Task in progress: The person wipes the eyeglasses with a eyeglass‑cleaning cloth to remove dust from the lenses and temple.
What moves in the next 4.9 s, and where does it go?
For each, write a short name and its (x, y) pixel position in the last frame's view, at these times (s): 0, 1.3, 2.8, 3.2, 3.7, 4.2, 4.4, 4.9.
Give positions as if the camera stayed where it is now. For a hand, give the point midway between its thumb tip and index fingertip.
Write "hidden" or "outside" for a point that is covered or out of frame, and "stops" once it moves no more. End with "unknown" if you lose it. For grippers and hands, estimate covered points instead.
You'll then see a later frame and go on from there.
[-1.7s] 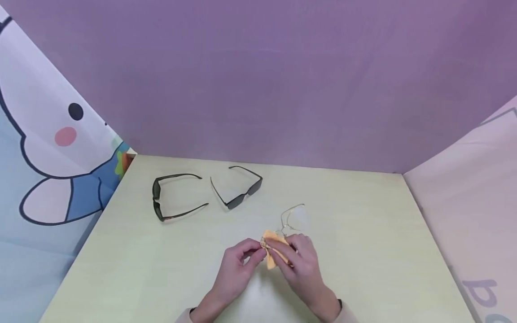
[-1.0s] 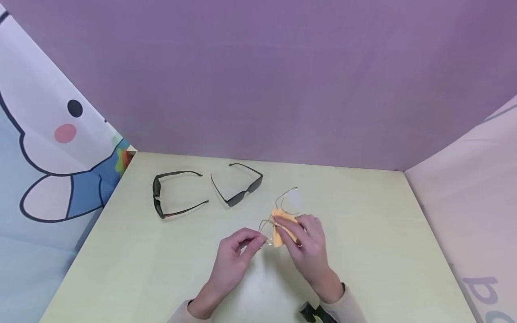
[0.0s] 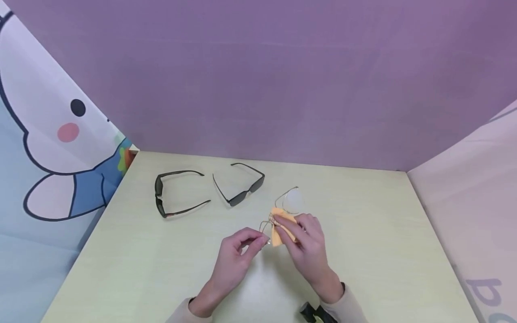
thin metal-framed clear eyeglasses: (277, 214) (281, 220) (279, 215) (281, 226) (282, 230) (283, 230) (282, 229) (282, 226)
orange cleaning cloth: (283, 226) (275, 239) (291, 233) (308, 215) (304, 215) stops
right hand: (273, 227) (270, 237) (285, 233) (301, 214) (295, 214) (297, 216) stops

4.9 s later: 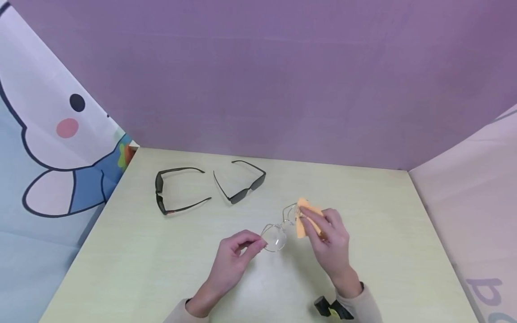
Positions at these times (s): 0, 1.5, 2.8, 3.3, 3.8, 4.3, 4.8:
orange cleaning cloth: (308, 217) (312, 217) (295, 235) (292, 234) (273, 236) (277, 229) (277, 231)
left hand: (264, 245) (260, 244) (260, 241) (255, 233) (253, 232) (258, 230) (259, 232)
right hand: (300, 218) (305, 219) (289, 236) (286, 235) (265, 229) stops

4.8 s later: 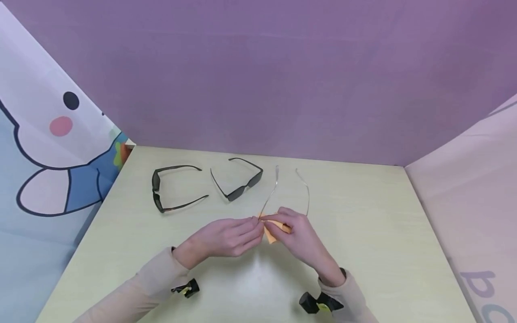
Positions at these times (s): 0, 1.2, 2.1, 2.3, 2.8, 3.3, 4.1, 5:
orange cleaning cloth: (274, 228) (272, 226) (273, 231) (276, 234) (283, 241) (289, 231) (298, 217) (296, 218)
right hand: (261, 223) (261, 225) (262, 229) (265, 234) (273, 240) unknown

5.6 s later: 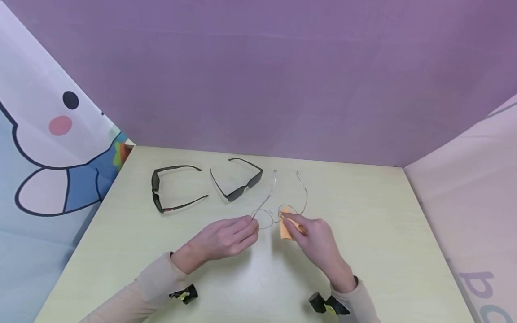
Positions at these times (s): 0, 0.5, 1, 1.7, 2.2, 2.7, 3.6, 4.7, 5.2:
thin metal-framed clear eyeglasses: (277, 215) (276, 216) (275, 217) (277, 220) (277, 223) (278, 223) (287, 232) (284, 235) (282, 231)
orange cleaning cloth: (288, 226) (288, 227) (288, 227) (290, 221) (287, 227) (297, 214) (283, 210) (299, 198) (278, 218)
left hand: (250, 226) (250, 226) (250, 227) (252, 232) (252, 233) (252, 233) (264, 242) stops
right hand: (285, 218) (284, 220) (283, 220) (283, 217) (281, 221) (290, 210) (273, 211) (289, 197) (275, 213)

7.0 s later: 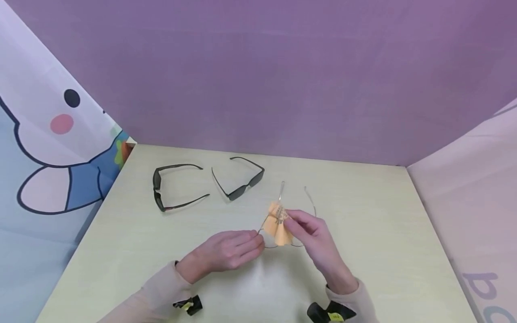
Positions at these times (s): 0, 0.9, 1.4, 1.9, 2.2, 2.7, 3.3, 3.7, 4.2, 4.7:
thin metal-framed clear eyeglasses: (284, 236) (279, 234) (276, 232) (275, 234) (275, 237) (272, 234) (276, 236) (276, 238) (275, 239) (278, 245)
orange cleaning cloth: (278, 223) (314, 209) (301, 226) (304, 215) (303, 214) (299, 224) (316, 214) (305, 210) stops
left hand: (259, 244) (255, 242) (252, 241) (251, 244) (251, 247) (247, 245) (251, 246) (252, 248) (252, 248) (256, 253)
right hand: (281, 219) (308, 207) (299, 219) (299, 212) (298, 212) (297, 222) (316, 206) (305, 204) (296, 203) (299, 203)

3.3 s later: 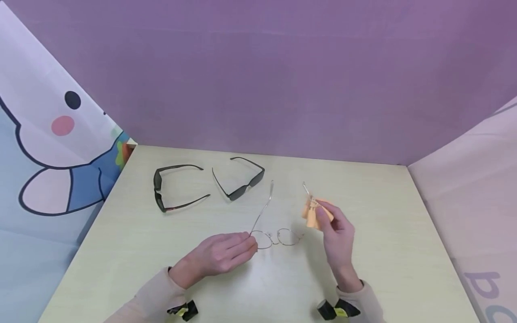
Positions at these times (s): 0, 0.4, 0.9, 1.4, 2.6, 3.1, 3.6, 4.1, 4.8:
thin metal-framed clear eyeglasses: (276, 236) (276, 238) (275, 239) (278, 244) (298, 237) (299, 219) (298, 209) stops
orange cleaning cloth: (317, 214) (305, 210) (299, 209) (302, 210) (342, 209) (347, 213) (341, 216) (336, 219) (322, 225)
left hand: (251, 246) (252, 248) (252, 248) (256, 253) (275, 242) (279, 222) (282, 211) unknown
right hand: (316, 206) (306, 204) (296, 203) (299, 203) (343, 204) (348, 208) (341, 212) (336, 214) (321, 219)

